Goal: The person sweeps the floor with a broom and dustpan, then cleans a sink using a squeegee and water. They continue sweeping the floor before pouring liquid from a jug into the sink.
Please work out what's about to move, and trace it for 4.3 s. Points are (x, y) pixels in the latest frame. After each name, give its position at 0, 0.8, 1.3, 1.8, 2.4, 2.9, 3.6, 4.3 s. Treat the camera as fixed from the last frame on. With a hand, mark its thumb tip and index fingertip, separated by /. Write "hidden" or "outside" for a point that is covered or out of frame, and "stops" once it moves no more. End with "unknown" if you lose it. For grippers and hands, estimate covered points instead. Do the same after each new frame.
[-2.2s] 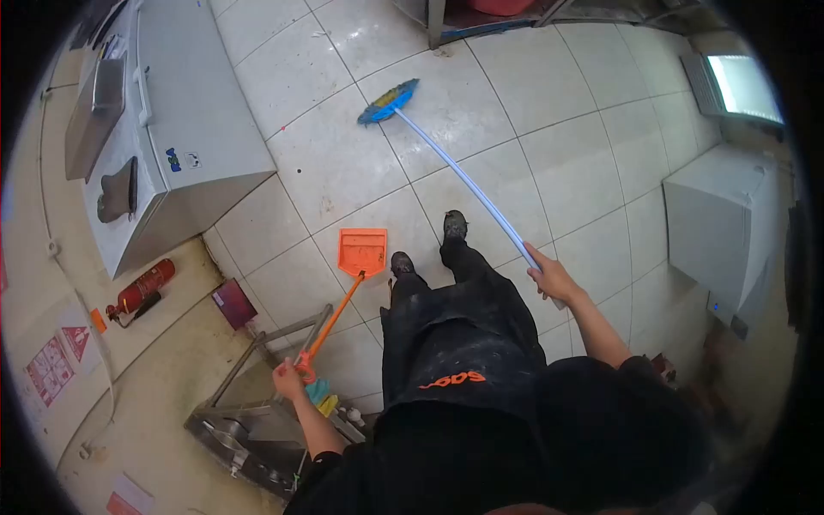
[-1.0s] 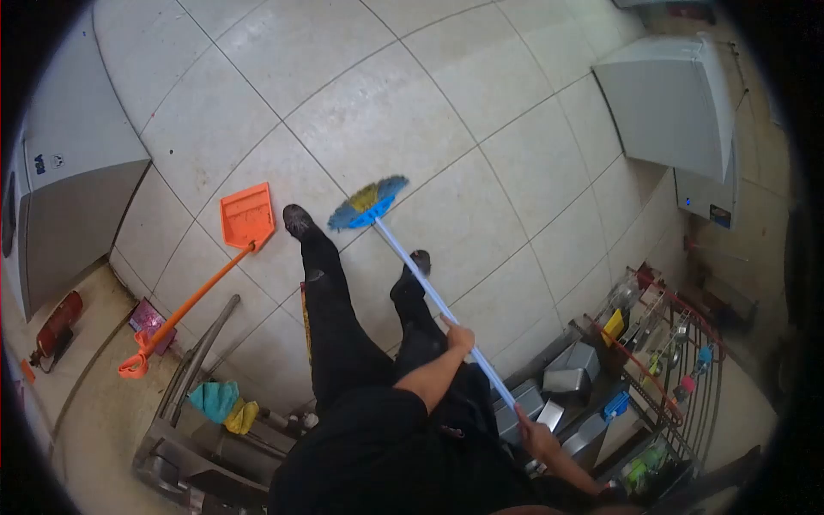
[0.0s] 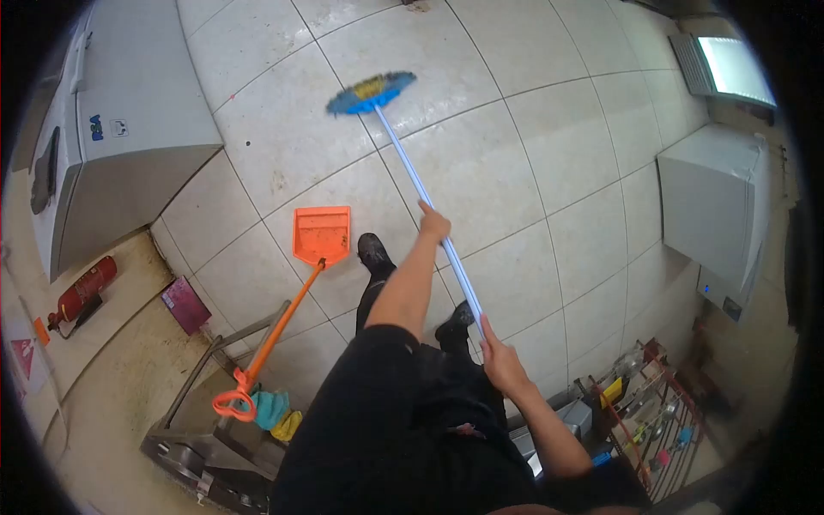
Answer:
blue broom: (415, 178) (355, 13) hidden outside hidden hidden hidden hidden
left hand: (444, 223)/(414, 204) (391, 60)/(360, 58) (362, 56)/(355, 72) (360, 86)/(348, 89) (538, 203)/(534, 207) (600, 354)/(599, 347) (473, 467)/(472, 461) outside
right hand: (484, 346)/(489, 315) (456, 102)/(456, 75) unknown

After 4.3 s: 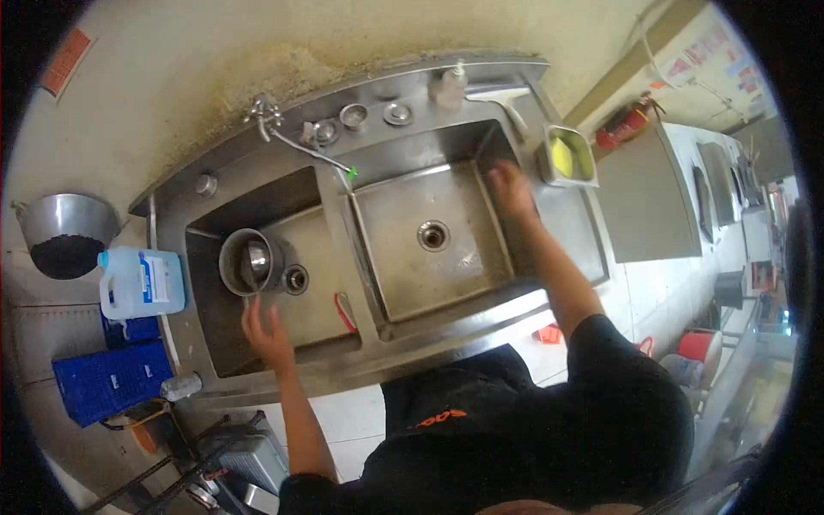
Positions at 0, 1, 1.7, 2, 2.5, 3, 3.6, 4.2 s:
white squeegee: (505, 103) (485, 161) (444, 179) (449, 171) (456, 223) (485, 244) (470, 253) (448, 210)
left hand: (271, 309)/(259, 299) (311, 128)/(289, 108) (366, 202)/(335, 183) (366, 202)/(335, 184) (367, 200)/(336, 184) (368, 201)/(336, 184) (366, 203)/(333, 185) (361, 203)/(328, 187)
right hand: (495, 174)/(499, 165) (478, 191)/(476, 189) (444, 193)/(452, 194) (453, 189)/(457, 172) (453, 245)/(465, 231) (474, 238)/(471, 255) (461, 238)/(462, 256) (445, 226)/(462, 216)

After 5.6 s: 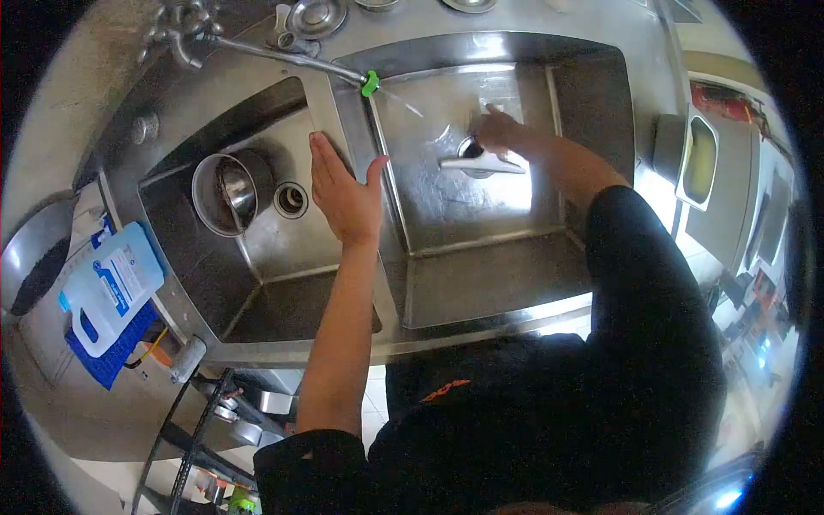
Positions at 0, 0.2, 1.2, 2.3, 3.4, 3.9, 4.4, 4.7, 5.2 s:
white squeegee: (484, 161) (514, 165) (520, 175) (529, 156) (562, 119) stops
left hand: (387, 158)/(317, 137) (385, 157)/(316, 136) (396, 158)/(324, 136) (389, 159)/(334, 138) (210, 24)/(208, 10) (245, 80)/(235, 56) (372, 255)/(370, 243) (383, 216)/(368, 196) (370, 69)/(358, 69)
right hand: (491, 141)/(496, 142) (532, 167)/(531, 163) (527, 176)/(522, 172) (508, 155)/(492, 160) (383, 89)/(375, 88) (336, 33)/(317, 8) (311, 16)/(310, 11) (331, 27)/(323, 17) (485, 180)/(528, 172)

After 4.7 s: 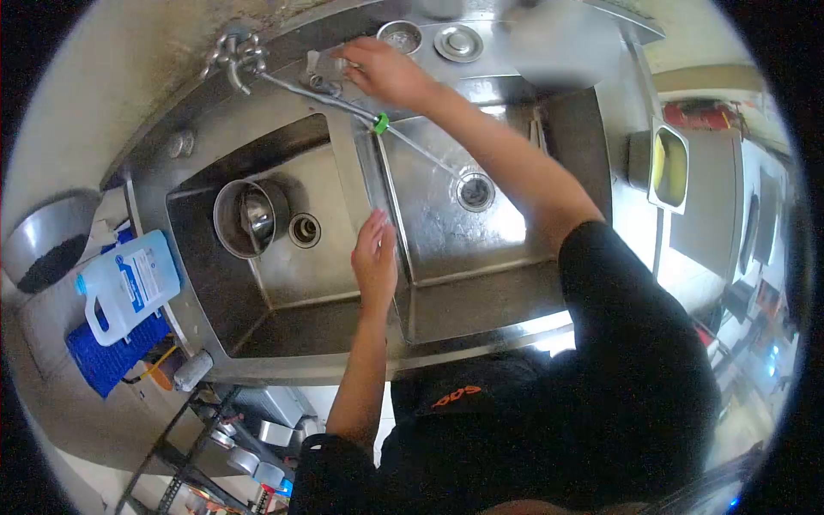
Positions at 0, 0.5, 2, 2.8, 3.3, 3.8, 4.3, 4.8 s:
white squeegee: (537, 135) (537, 135) (537, 135) (572, 160) (544, 248) (543, 240) (525, 222) (509, 220)
left hand: (391, 230)/(378, 215) (382, 110)/(372, 110) (372, 124)/(365, 117) (386, 108)/(368, 102) (394, 80)/(374, 77) (370, 113)/(357, 100) (372, 139)/(360, 123) (380, 124)/(364, 111)
right hand: (354, 73)/(347, 65) (480, 212)/(519, 203) (551, 192)/(554, 186) (572, 172)/(576, 168) (540, 246)/(530, 246) (539, 241)/(531, 243) (522, 245)/(531, 237) (521, 236)/(525, 231)

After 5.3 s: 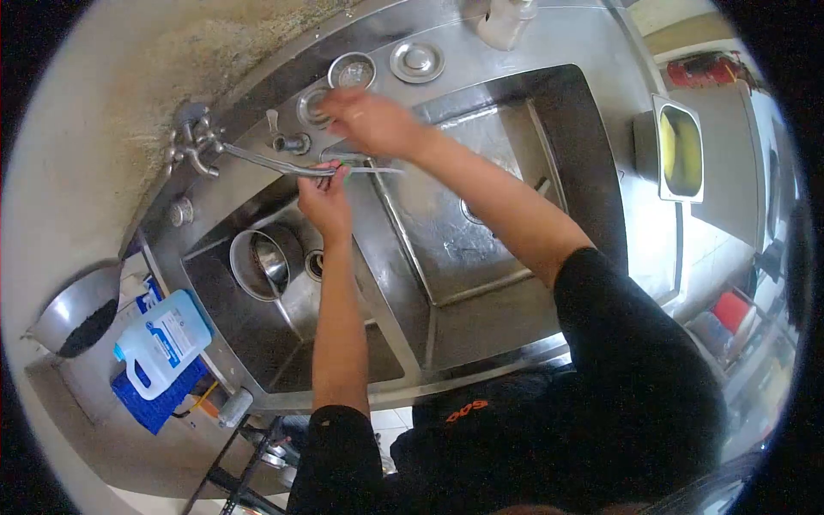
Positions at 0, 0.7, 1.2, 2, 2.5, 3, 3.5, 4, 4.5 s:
flexible faucet spout with green tip: (283, 167) (291, 165) (295, 161) (296, 154) (296, 154) (296, 154) (296, 154) (296, 154) hidden
round metal drain stopper: (315, 108) (473, 202) (477, 203) (477, 202) (481, 203) (481, 203) (481, 203) hidden hidden
left hand: (346, 167)/(326, 163) (351, 158)/(330, 157) (356, 147)/(334, 147) (374, 190)/(365, 182) (419, 196)/(407, 183) (471, 326)/(472, 305) (491, 380)/(492, 354) (556, 388)/(546, 383) (631, 380)/(624, 378)
right hand: (330, 131)/(321, 112) (472, 201)/(474, 187) (479, 203)/(481, 192) (476, 193)/(473, 189) (450, 176)/(448, 178) (521, 303)/(515, 284) (557, 408)/(557, 399) (579, 436)/(571, 432) (639, 428)/(636, 425)

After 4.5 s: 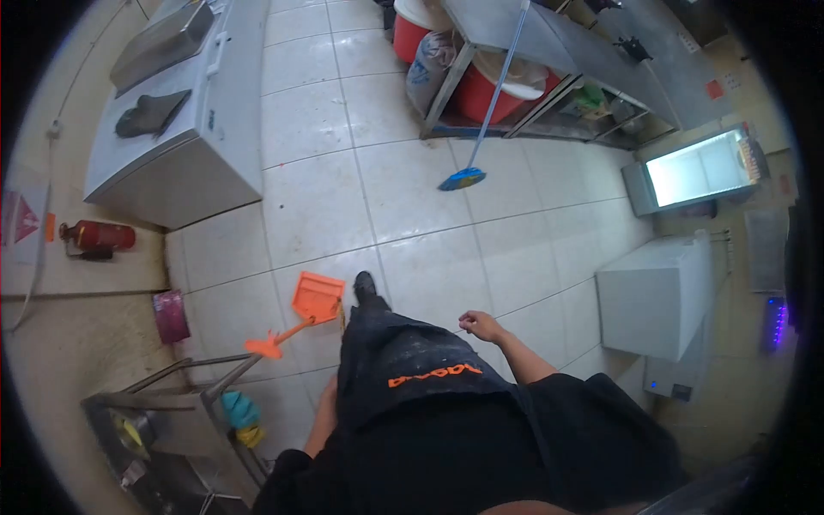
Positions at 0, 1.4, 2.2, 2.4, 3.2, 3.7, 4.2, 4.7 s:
blue broom: (493, 103) (500, 79) (362, 133) (366, 112) (332, 31) (270, 153) (293, 56) (272, 80)
left hand: (347, 378)/(351, 380) (448, 220)/(444, 228) (454, 237)/(454, 243) (491, 175)/(491, 179) (440, 156)/(440, 159) (410, 159)/(411, 167) (385, 122)/(389, 130) (363, 107)/(367, 116)
right hand: (462, 325)/(461, 323) (516, 47)/(515, 49) (401, 91)/(387, 99) (400, 61)/(384, 70) outside (293, 95)/(284, 111) (314, 1)/(305, 13) (294, 24)/(286, 36)

